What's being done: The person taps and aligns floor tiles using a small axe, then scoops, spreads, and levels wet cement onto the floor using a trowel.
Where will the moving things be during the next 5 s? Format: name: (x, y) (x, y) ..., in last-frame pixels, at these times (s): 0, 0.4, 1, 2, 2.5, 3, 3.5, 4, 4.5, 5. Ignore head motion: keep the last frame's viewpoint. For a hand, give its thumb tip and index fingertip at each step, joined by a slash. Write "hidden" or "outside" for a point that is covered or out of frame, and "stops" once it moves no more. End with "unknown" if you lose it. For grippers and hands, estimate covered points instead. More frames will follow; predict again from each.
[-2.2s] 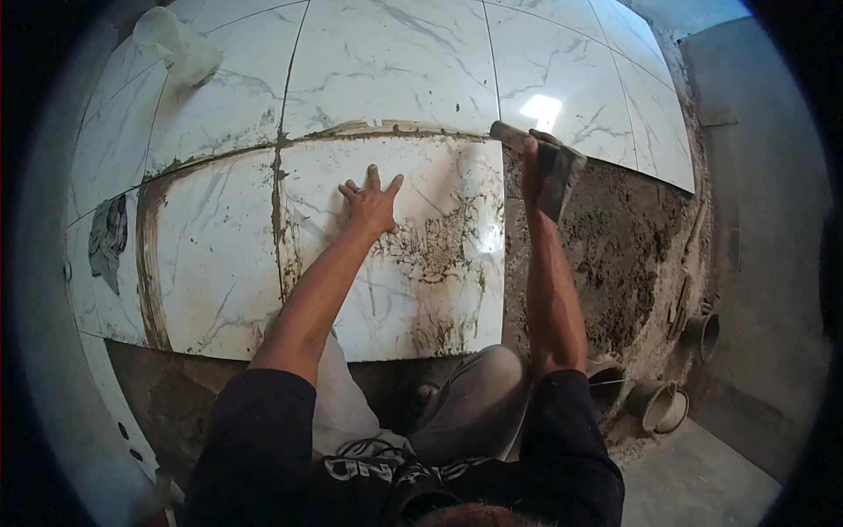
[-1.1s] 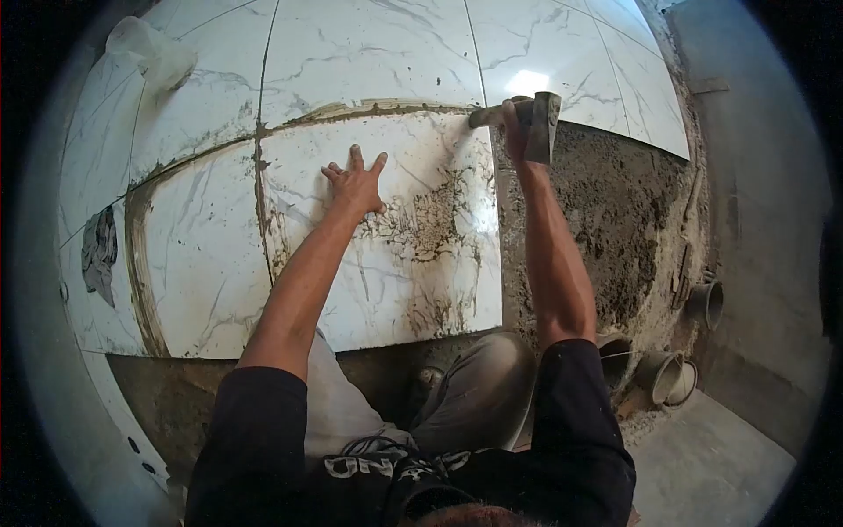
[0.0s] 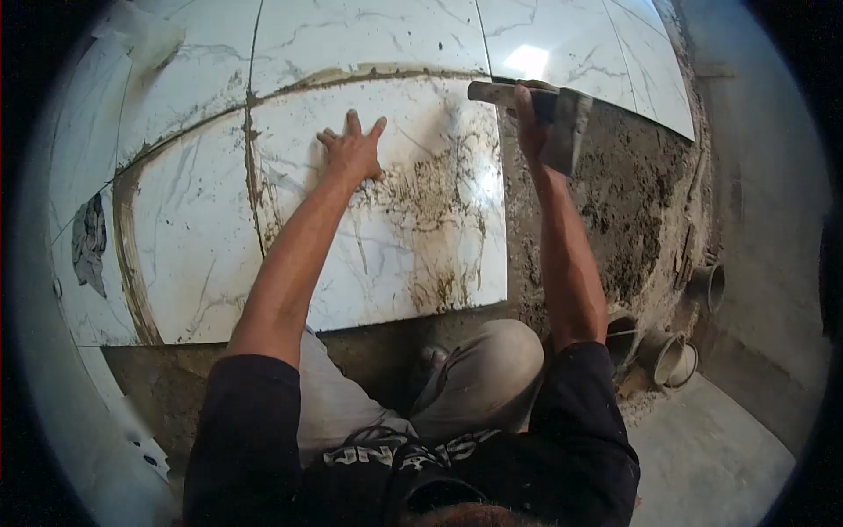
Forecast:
small axe with wooden handle: (537, 108) (522, 112) (509, 115) (476, 233) (504, 281) (476, 311) (409, 307) (380, 307) (385, 325) (457, 299)
left hand: (375, 177)/(380, 120) (378, 170)/(381, 118) (280, 278)/(274, 236) (267, 278)/(264, 235) (262, 259)/(265, 243) (259, 246)/(266, 232) (258, 247)/(265, 234) (256, 241)/(261, 233) stops
right hand: (510, 87)/(516, 84) (504, 100)/(508, 104) (495, 101)/(504, 103) (455, 224)/(467, 212) (497, 272)/(507, 258) (473, 306)/(480, 293) (391, 307)/(396, 283) (362, 308)/(366, 287) (367, 325)/(371, 306) (438, 287)/(445, 269)

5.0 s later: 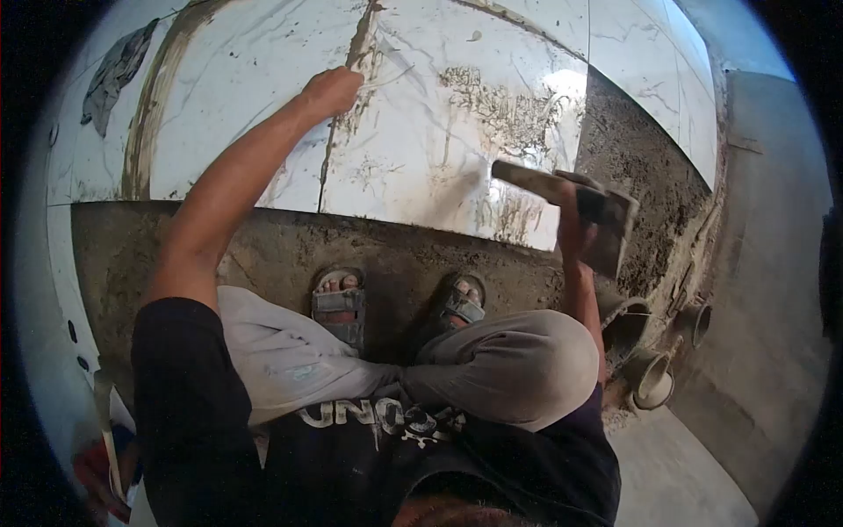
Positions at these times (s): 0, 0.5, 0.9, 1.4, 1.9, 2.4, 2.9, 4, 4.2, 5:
small axe with wooden handle: (570, 195) (611, 148) (612, 126) (626, 119) (634, 139) (637, 152) (627, 132) (646, 110) (644, 108) (638, 103)
left hand: (349, 88)/(352, 85) (418, 131)/(441, 98) (418, 130)/(439, 103) (420, 124)/(439, 100) (417, 124)/(436, 100) (416, 124)/(438, 99) (506, 133)/(528, 102) stops
right hand: (560, 175)/(564, 165) (601, 130)/(605, 128) (608, 110)/(612, 111) (627, 104)/(631, 105) (632, 120)/(632, 125) (638, 137)/(637, 137) (622, 119)/(624, 122) (649, 99)/(642, 100) (645, 93)/(639, 96) (633, 89)/(635, 92)

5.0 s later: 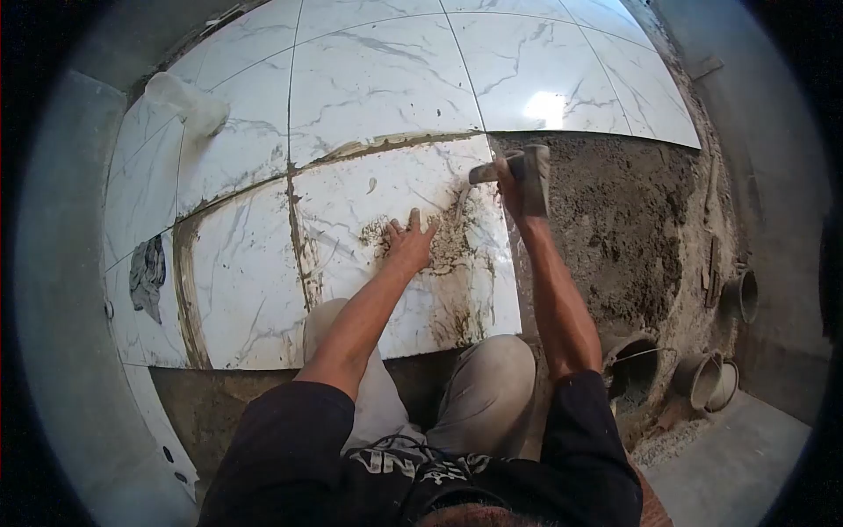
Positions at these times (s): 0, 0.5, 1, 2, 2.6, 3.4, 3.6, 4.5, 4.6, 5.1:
small axe with wooden handle: (514, 169) (531, 248) (528, 236) (454, 153) (477, 151) (435, 165) (458, 164) (517, 310) (515, 315) (509, 320)
left hand: (428, 258)/(434, 219) (427, 259)/(435, 219) (427, 259)/(436, 218) (426, 259)/(433, 222) (423, 246)/(433, 217) (425, 251)/(434, 220) (425, 252)/(433, 220) (418, 254)/(432, 220) (420, 255)/(433, 220) (376, 246)/(383, 208)
right hand: (499, 160)/(507, 157) (513, 237)/(519, 228) (508, 224)/(507, 217) (441, 145)/(449, 144) (467, 139)/(476, 137) (414, 161)/(422, 149) (446, 150)/(452, 156) (505, 303)/(516, 291) (500, 310)/(512, 299) (498, 314)/(502, 304)

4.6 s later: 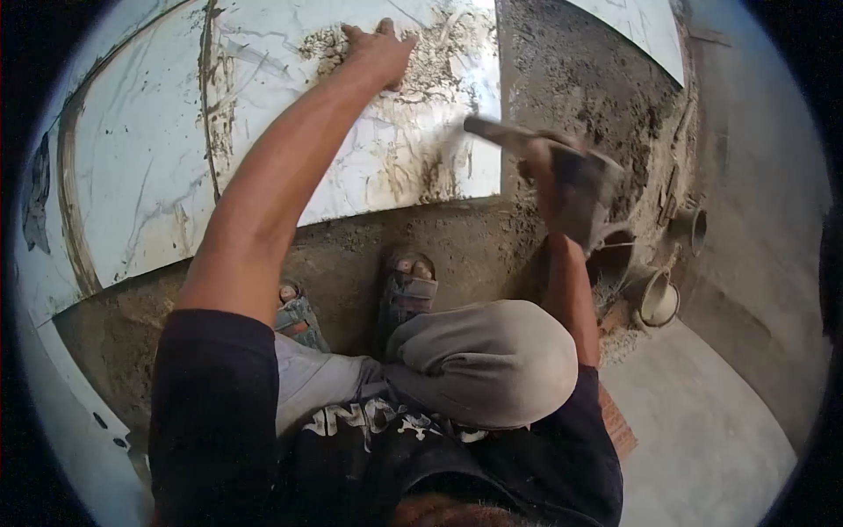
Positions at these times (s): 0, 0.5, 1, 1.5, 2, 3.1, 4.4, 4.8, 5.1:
small axe with wooden handle: (551, 154) (532, 169) (481, 174) (481, 167) (459, 190) (421, 167) (310, 29) (268, 81) (260, 118)
left hand: (386, 74)/(412, 34) (325, 57)/(345, 12) (216, 174)/(215, 112) (215, 175)/(212, 118) (216, 172)/(217, 114) (211, 161)/(213, 107) stops
right hand: (537, 141)/(541, 135) (523, 149)/(523, 140) (479, 151)/(488, 136) (484, 140)/(489, 127) (459, 160)/(463, 142) (418, 136)/(431, 118) (310, 14)/(334, 13) (273, 61)/(295, 50) (256, 102)/(271, 92)

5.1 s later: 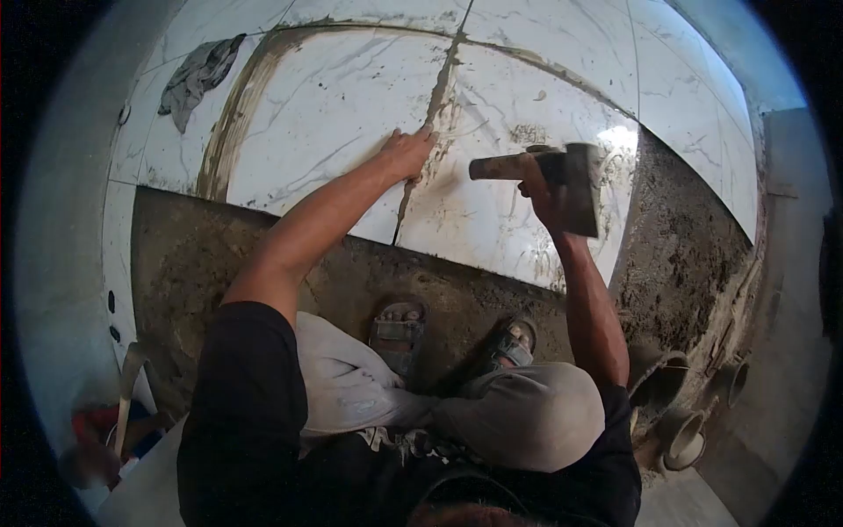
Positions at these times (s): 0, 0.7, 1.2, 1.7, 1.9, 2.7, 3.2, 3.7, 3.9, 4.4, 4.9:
small axe with wooden handle: (541, 169) (548, 186) (561, 192) (550, 198) (548, 201) (594, 170) (579, 365) (541, 409) stops
left hand: (412, 174)/(431, 132) (419, 180)/(438, 133) (417, 182)/(435, 132) (403, 224)/(418, 158) (400, 226)/(415, 159) (399, 229)/(419, 162) (456, 179)/(461, 137) (512, 176)/(533, 134) (509, 175)/(534, 131) (510, 175)/(531, 130) (505, 172)/(522, 124)
right hand: (524, 156)/(526, 155) (537, 172)/(537, 172) (538, 178)/(541, 165) (537, 187)/(542, 183) (535, 189)/(540, 182) (584, 152)/(588, 156) (577, 354)/(587, 348) (577, 353)/(592, 351) (588, 271)/(610, 256) (579, 251)/(598, 230) (632, 266)/(618, 260)

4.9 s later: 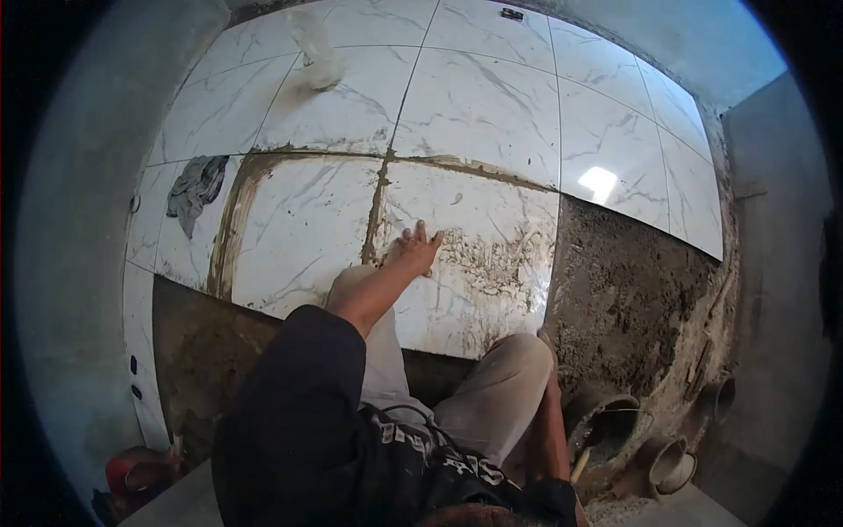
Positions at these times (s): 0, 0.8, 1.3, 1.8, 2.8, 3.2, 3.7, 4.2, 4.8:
cement trowel with wooden handle: (587, 449) (587, 449) (586, 443) (630, 480) (536, 471) (537, 427) (567, 239) (565, 236) (604, 275)
right hand: (541, 335)/(532, 330) (595, 469)/(603, 471) (576, 450)/(577, 458) (600, 493)/(592, 489) (498, 473)/(516, 478) (520, 435)/(534, 433) (556, 266)/(564, 261) (551, 257)/(559, 255) (585, 286)/(592, 287)

